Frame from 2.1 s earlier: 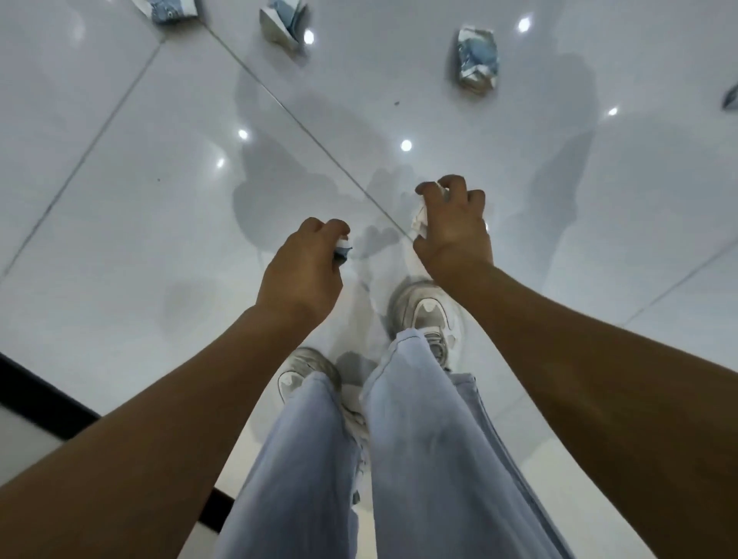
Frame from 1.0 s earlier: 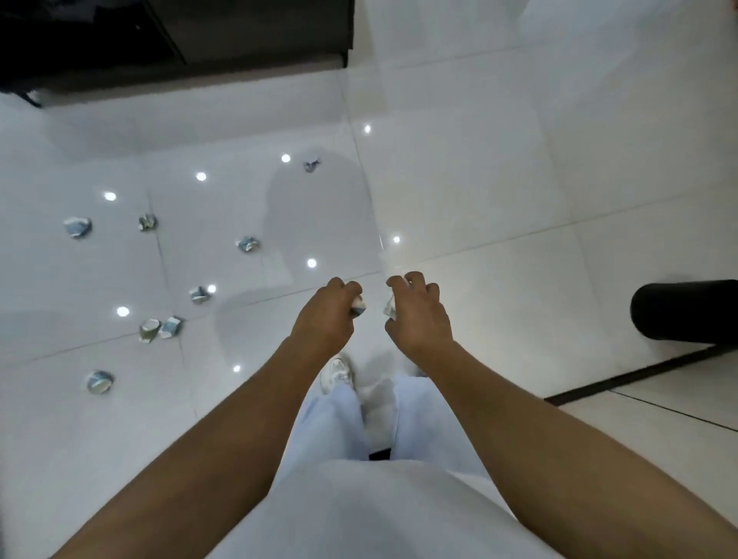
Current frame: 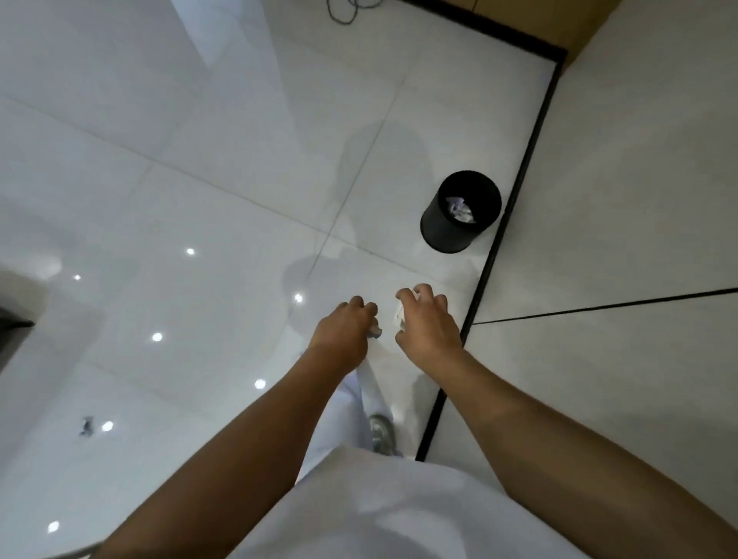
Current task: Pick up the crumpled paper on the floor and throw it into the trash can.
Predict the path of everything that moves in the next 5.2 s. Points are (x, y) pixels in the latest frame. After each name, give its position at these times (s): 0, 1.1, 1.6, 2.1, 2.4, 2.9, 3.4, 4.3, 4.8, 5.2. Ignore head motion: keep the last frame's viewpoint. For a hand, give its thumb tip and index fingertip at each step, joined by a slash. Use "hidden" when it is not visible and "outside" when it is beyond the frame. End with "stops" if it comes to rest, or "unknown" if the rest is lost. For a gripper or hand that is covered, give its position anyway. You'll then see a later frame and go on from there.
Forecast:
crumpled blue and white paper cup: (375, 330) (498, 149) (493, 162) hidden hidden hidden hidden hidden hidden hidden
crumpled blue and white paper cup: (400, 315) (515, 157) (500, 156) hidden hidden hidden hidden hidden hidden hidden
left hand: (362, 325)/(372, 316) (493, 148)/(497, 140) (488, 161)/(494, 154) (499, 146)/(495, 143) (492, 119)/(481, 120) (372, 157)/(356, 161) (199, 393)/(191, 396) outside outside outside
right hand: (405, 328)/(400, 295) (516, 162)/(521, 142) (503, 173)/(511, 162) (517, 149)/(520, 137) (505, 124)/(502, 111) (394, 151)/(373, 137) (218, 356)/(195, 347) outside outside outside

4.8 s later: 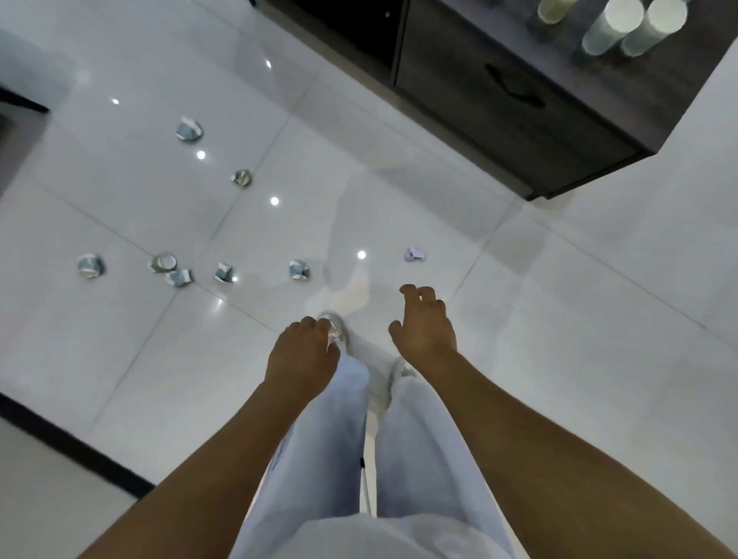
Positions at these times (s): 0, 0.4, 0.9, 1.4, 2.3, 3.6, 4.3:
crumpled pale purple paper: (414, 254) (414, 254) (411, 256) (377, 269) (259, 256) (251, 279) (217, 281)
crumpled blue and white paper cup: (299, 271) (299, 271) (299, 271) (299, 271) (299, 271) (289, 268) (245, 299)
left hand: (332, 336)/(327, 320) (358, 269)/(355, 261) (363, 265)/(361, 260) (364, 256)/(362, 252) (255, 254)/(257, 252) (249, 278)/(251, 274) (193, 274)/(214, 273)
right hand: (401, 321)/(404, 287) (412, 274)/(420, 255) (411, 258)/(412, 245) (369, 271)/(373, 249) (303, 256)/(303, 231) (286, 276)/(289, 256) (241, 317)/(258, 278)

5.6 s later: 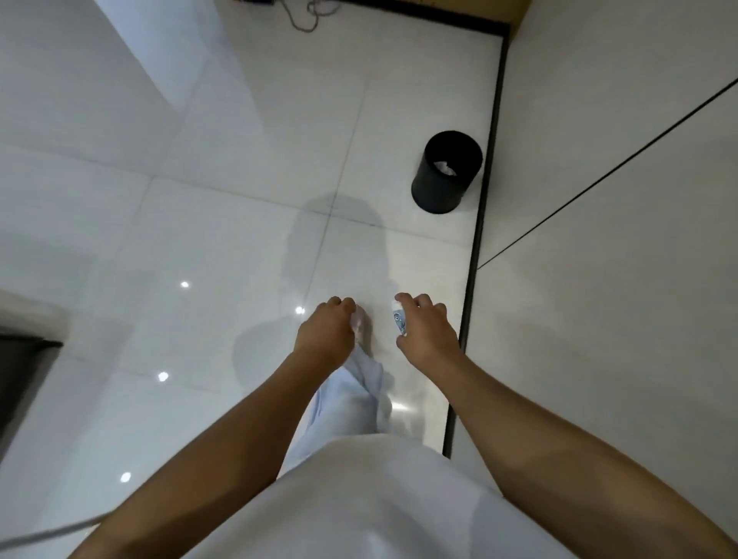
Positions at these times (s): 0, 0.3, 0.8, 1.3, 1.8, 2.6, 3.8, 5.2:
crumpled pale purple paper: (353, 320) (388, 202) (435, 93) (463, 70) (464, 93) hidden hidden hidden
crumpled blue and white paper cup: (399, 318) (430, 198) (481, 94) (499, 64) hidden hidden hidden hidden
left hand: (342, 322)/(351, 310) (382, 195)/(385, 195) (429, 85)/(432, 88) (462, 66)/(461, 66) (463, 91)/(465, 90) (463, 75)/(457, 77) (287, 271)/(282, 283) outside
right hand: (407, 331)/(399, 296) (433, 220)/(431, 189) (479, 119)/(478, 98) (496, 87)/(497, 71) (480, 116)/(488, 106) (476, 83)/(479, 74) (306, 236)/(279, 240) outside

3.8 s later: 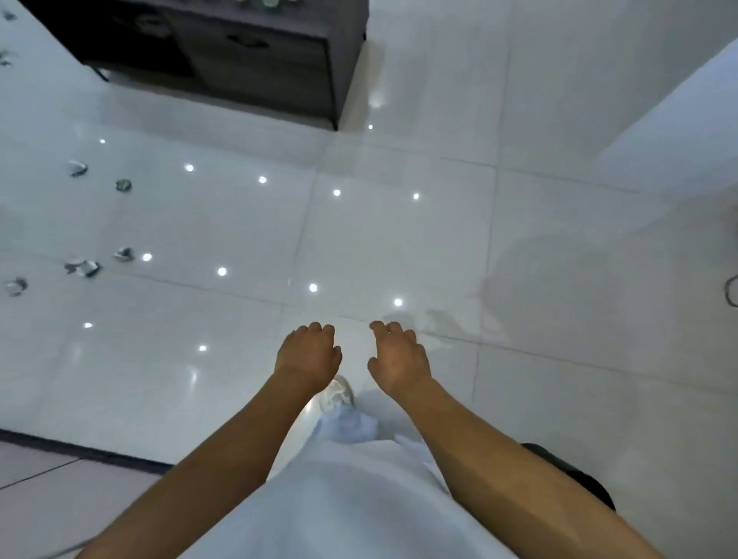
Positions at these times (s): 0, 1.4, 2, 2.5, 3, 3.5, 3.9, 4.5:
crumpled green and white paper cup: (74, 266) (74, 266) (74, 266) (74, 266) (74, 266) (58, 275) (6, 269) (20, 270)
left hand: (336, 340)/(329, 332) outside outside outside outside (21, 275)/(27, 275) outside/(6, 259) (16, 266)/(14, 266)
right hand: (378, 355)/(375, 324) outside outside outside (38, 264)/(40, 253) (55, 272)/(56, 265) (4, 271)/(8, 260) (56, 270)/(59, 256)

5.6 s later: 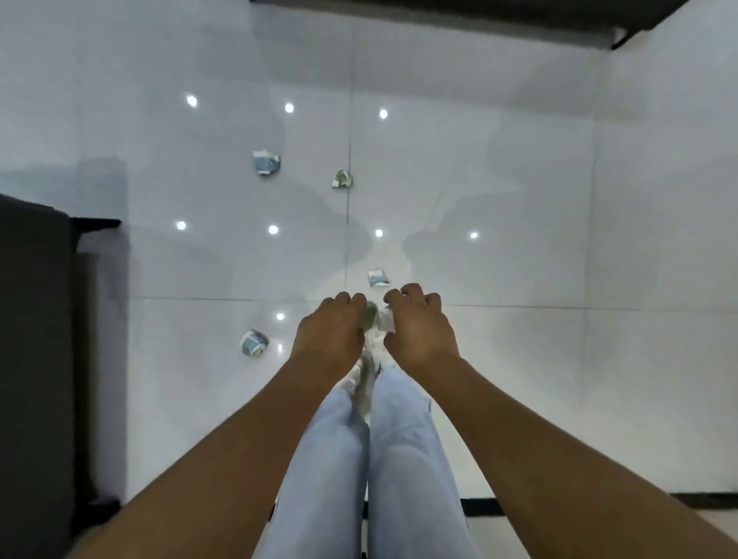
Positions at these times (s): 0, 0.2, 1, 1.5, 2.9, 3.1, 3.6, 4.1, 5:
crumpled green and white paper cup: (369, 315) (421, 347) outside outside outside outside outside outside hidden
crumpled blue and white paper cup: (387, 318) (447, 359) outside outside outside outside outside hidden hidden
left hand: (357, 320)/(360, 302) (396, 348)/(414, 326) outside outside outside outside outside outside outside
right hand: (395, 328)/(389, 296) (461, 388)/(463, 343) outside outside outside outside outside outside outside

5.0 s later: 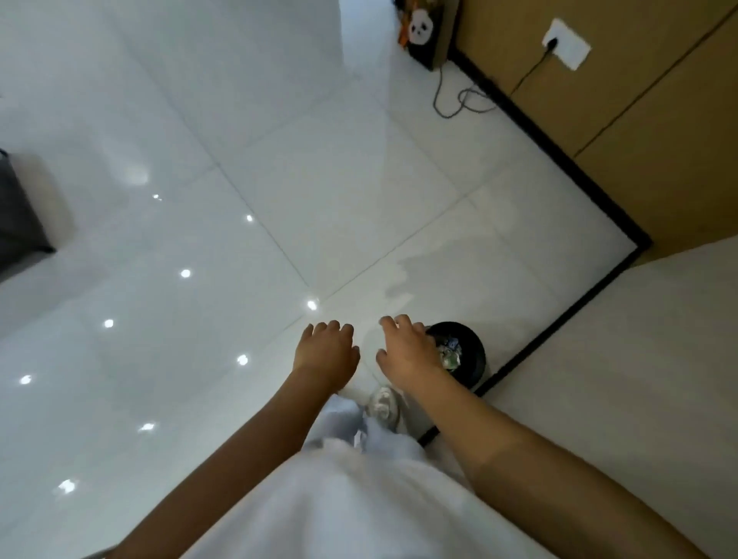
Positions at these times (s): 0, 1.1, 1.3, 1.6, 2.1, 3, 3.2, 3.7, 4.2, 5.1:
left hand: (356, 342)/(346, 330) outside outside outside outside outside outside outside outside outside
right hand: (382, 346)/(383, 319) outside outside outside outside outside outside outside outside outside

